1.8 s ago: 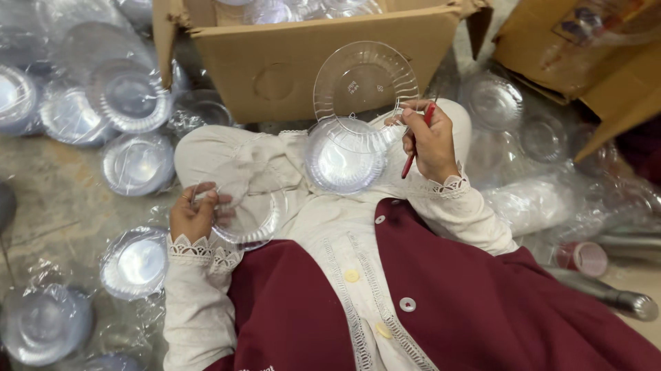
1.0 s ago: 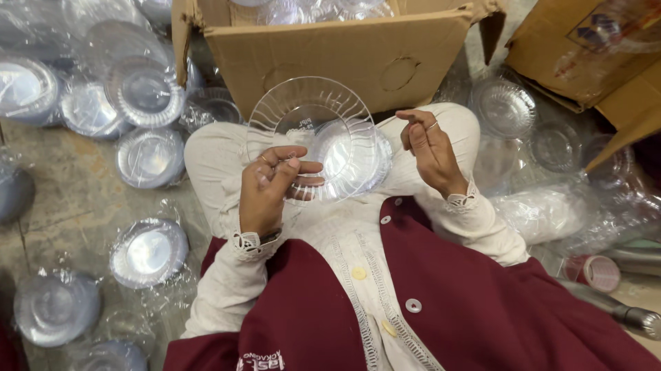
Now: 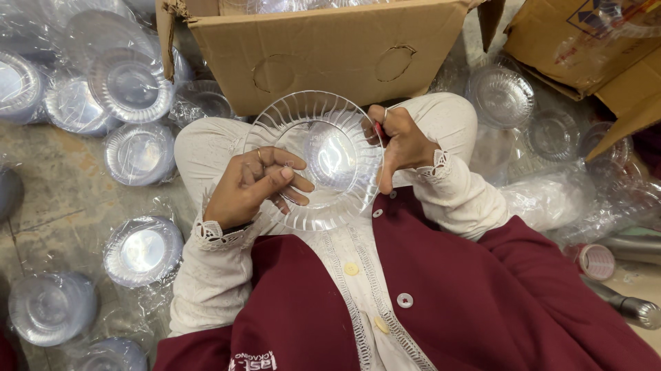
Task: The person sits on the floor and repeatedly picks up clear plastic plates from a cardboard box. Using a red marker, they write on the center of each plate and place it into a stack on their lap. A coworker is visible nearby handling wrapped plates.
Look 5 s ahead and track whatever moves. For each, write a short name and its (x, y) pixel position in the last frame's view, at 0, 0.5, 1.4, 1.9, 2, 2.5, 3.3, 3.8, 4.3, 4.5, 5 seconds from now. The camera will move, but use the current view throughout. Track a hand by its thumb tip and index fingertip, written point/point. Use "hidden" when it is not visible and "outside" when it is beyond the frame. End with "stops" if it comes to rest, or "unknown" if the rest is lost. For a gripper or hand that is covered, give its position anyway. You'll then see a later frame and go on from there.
red-handled cutter: (377, 129) (373, 132) (365, 136) (366, 134) (363, 136) (361, 137) (358, 130) (364, 128) (431, 118) (421, 123) (452, 117)
clear plastic plate: (314, 160) (304, 152) (291, 133) (292, 131) (288, 127) (287, 117) (283, 109) (296, 103) (376, 71) (379, 66) (391, 67)
left hand: (287, 169)/(299, 167) (278, 164)/(290, 159) (271, 151)/(282, 142) (272, 151)/(280, 141) (271, 146)/(279, 138) (273, 141)/(278, 130) (274, 136)/(278, 124) (287, 131)/(292, 119) (364, 96)/(366, 85) (371, 94)/(371, 81) (386, 116)/(386, 90)
right hand: (390, 192)/(377, 133) (373, 174)/(377, 132) (358, 160)/(369, 136) (357, 170)/(370, 137) (353, 166)/(369, 138) (345, 164)/(364, 135) (342, 159)/(359, 132) (347, 151)/(362, 125) (396, 135)/(428, 127) (403, 127)/(420, 130) (431, 97)/(430, 101)

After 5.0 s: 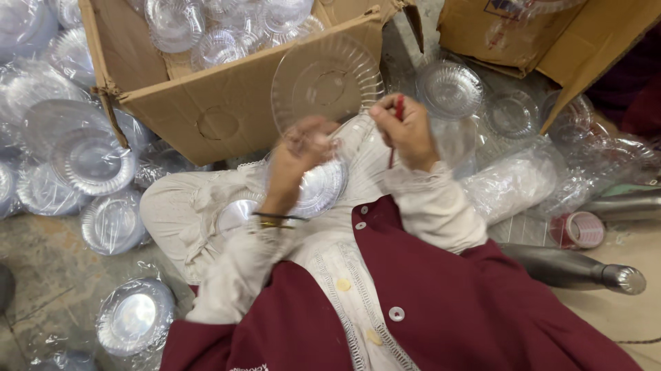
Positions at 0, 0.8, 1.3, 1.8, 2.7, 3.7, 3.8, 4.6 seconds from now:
red-handled cutter: (397, 124) (358, 142) (353, 143) (343, 144) (366, 125) (333, 147) (330, 147) (354, 130)
clear plastic plate: (326, 91) (290, 138) (285, 123) (279, 114) (272, 117) (265, 116) (265, 116) (272, 123)
left hand: (328, 140)/(324, 114) (264, 146)/(275, 137) (261, 139)/(271, 129) (263, 139)/(265, 125) (251, 138)/(266, 132) (259, 148)/(267, 131) (260, 147)/(267, 131) (242, 139)/(252, 124)
right hand: (371, 110)/(373, 114) (348, 174)/(360, 143) (341, 160)/(356, 146) (325, 174)/(346, 148) (342, 149)/(357, 126) (311, 168)/(333, 146) (310, 165)/(331, 147) (336, 165)/(349, 121)

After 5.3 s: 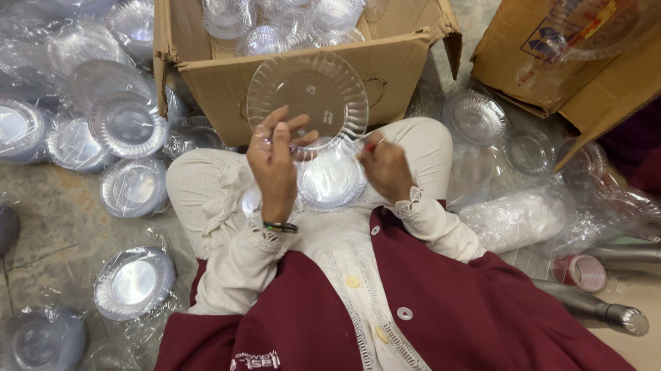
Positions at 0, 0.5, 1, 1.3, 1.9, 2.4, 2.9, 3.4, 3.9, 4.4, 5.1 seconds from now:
red-handled cutter: (370, 148) (405, 139) (371, 146) (316, 139) (375, 164) (410, 155) (389, 169) (383, 147) (385, 153) (398, 145) (327, 135)
clear plastic plate: (308, 106) (349, 110) hidden hidden hidden hidden hidden hidden hidden hidden hidden
clear plastic plate: hidden hidden (214, 176) (250, 172) (318, 119) (337, 143) (331, 113) (315, 128) (300, 109) (326, 117) hidden
clear plastic plate: (262, 203) (262, 203) (211, 179) (244, 191) (238, 224) hidden hidden hidden hidden hidden (245, 193)
left hand: (283, 124)/(285, 109) (274, 141)/(257, 127) (185, 182)/(188, 182) (208, 176)/(210, 184) (241, 180)/(212, 151) (301, 140)/(287, 106) (294, 135)/(275, 104) (291, 148)/(298, 139) (285, 148)/(289, 130) (252, 139)/(269, 138) (206, 187)/(213, 193)
right hand: (353, 160)/(369, 154) (387, 124)/(390, 117) (354, 152)/(360, 145) (299, 154)/(302, 146) (360, 140)/(364, 140) (387, 148)/(393, 119) (371, 150)/(367, 153) (354, 185)/(382, 151) (356, 151)/(368, 145) (378, 137)/(381, 133) (310, 148)/(309, 138)

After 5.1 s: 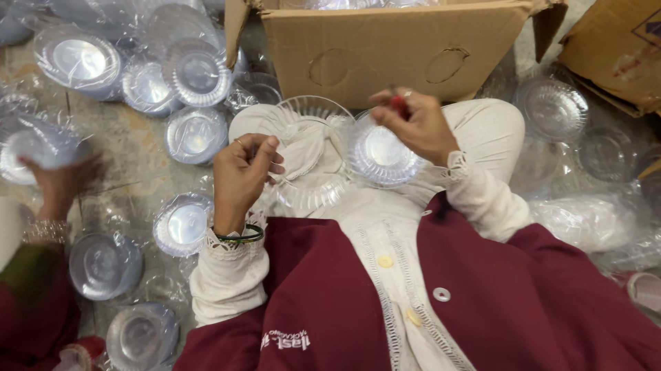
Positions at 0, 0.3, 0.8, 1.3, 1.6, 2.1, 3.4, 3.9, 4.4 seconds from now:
red-handled cutter: (398, 104) (426, 121) (429, 115) (417, 120) (411, 110) (402, 118) (455, 105) (494, 113) (500, 118)
clear plastic plate: (305, 153) (345, 127) (349, 130) (343, 120) (337, 110) (336, 82) (420, 34) (475, 38) (481, 45)
left hand: (270, 142)/(274, 149) (301, 130)/(305, 114) (328, 147)/(333, 136) (325, 137)/(331, 124) (319, 125)/(325, 115) (321, 107)/(325, 94) (402, 64)/(402, 49) (459, 67)/(458, 49) (469, 74)/(466, 59)
right hand: (378, 115)/(377, 105) (400, 112)/(398, 113) (410, 171)/(418, 105) (407, 157)/(419, 120) (397, 161)/(419, 118) (385, 137)/(396, 116) (435, 108)/(450, 101) (481, 111)/(487, 117) (484, 114)/(496, 118)

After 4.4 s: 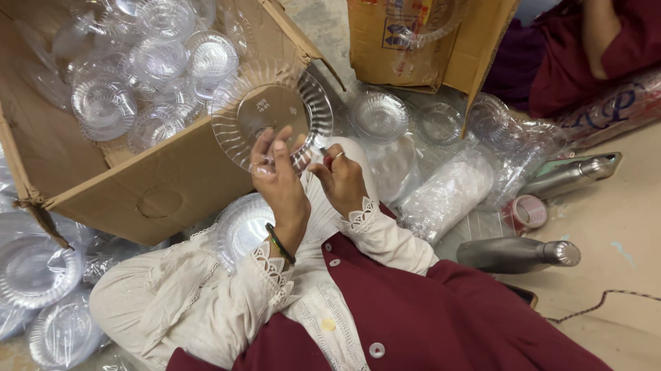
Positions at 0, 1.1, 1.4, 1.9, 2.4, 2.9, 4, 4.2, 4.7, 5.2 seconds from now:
red-handled cutter: (327, 160) (363, 159) (363, 167) (351, 175) (350, 173) (332, 173) (341, 177) (336, 174) (307, 191) (299, 190)
clear plastic plate: (273, 118) (302, 145) (304, 143) (295, 148) (291, 138) (272, 134) (268, 173) (270, 172) (236, 176) (235, 182)
left hand: (278, 144)/(270, 132) (279, 151)/(291, 150) (283, 152)/(293, 148) (277, 161)/(286, 157) (274, 159)/(282, 150) (263, 161)/(266, 148) (241, 183)/(257, 175) (242, 184)/(255, 175) (220, 194)/(228, 184) (220, 201)/(226, 188)
right hand: (310, 167)/(328, 159) (349, 192)/(362, 156) (348, 194)/(363, 165) (328, 203)/(354, 178) (324, 201)/(351, 176) (308, 185)/(332, 176) (320, 217)/(336, 173) (323, 214)/(338, 175) (290, 216)/(305, 191) (284, 220)/(302, 195)

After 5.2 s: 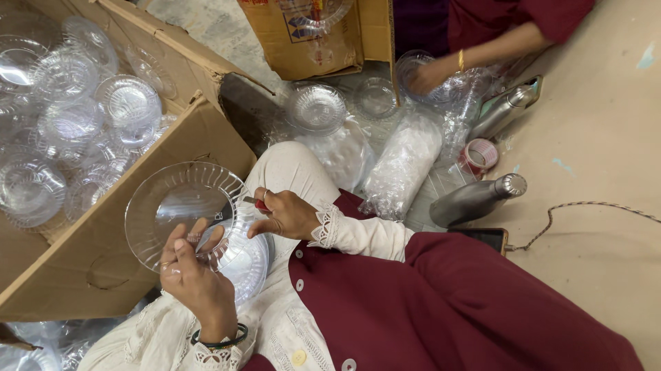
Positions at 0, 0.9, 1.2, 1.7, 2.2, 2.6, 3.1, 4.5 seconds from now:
red-handled cutter: (259, 204) (239, 222) (230, 233) (250, 179) (275, 190) (252, 216) (246, 218) (265, 212)
clear plastic plate: (189, 217) (167, 225) (163, 226) (191, 223) (198, 223) (174, 239) (174, 242) (188, 262)
left hand: (178, 242)/(182, 226) (170, 250)/(169, 234) (165, 251)/(166, 234) (171, 247)/(175, 228) (180, 245)/(185, 228) (155, 263)/(158, 246) (160, 268)/(159, 252) (166, 275)/(174, 274)
right hand: (253, 238)/(265, 207) (227, 251)/(243, 221) (220, 246)/(237, 233) (250, 177)/(252, 170) (277, 236)/(272, 190) (246, 243)/(251, 218) (243, 255)/(251, 219) (248, 230)/(263, 218)

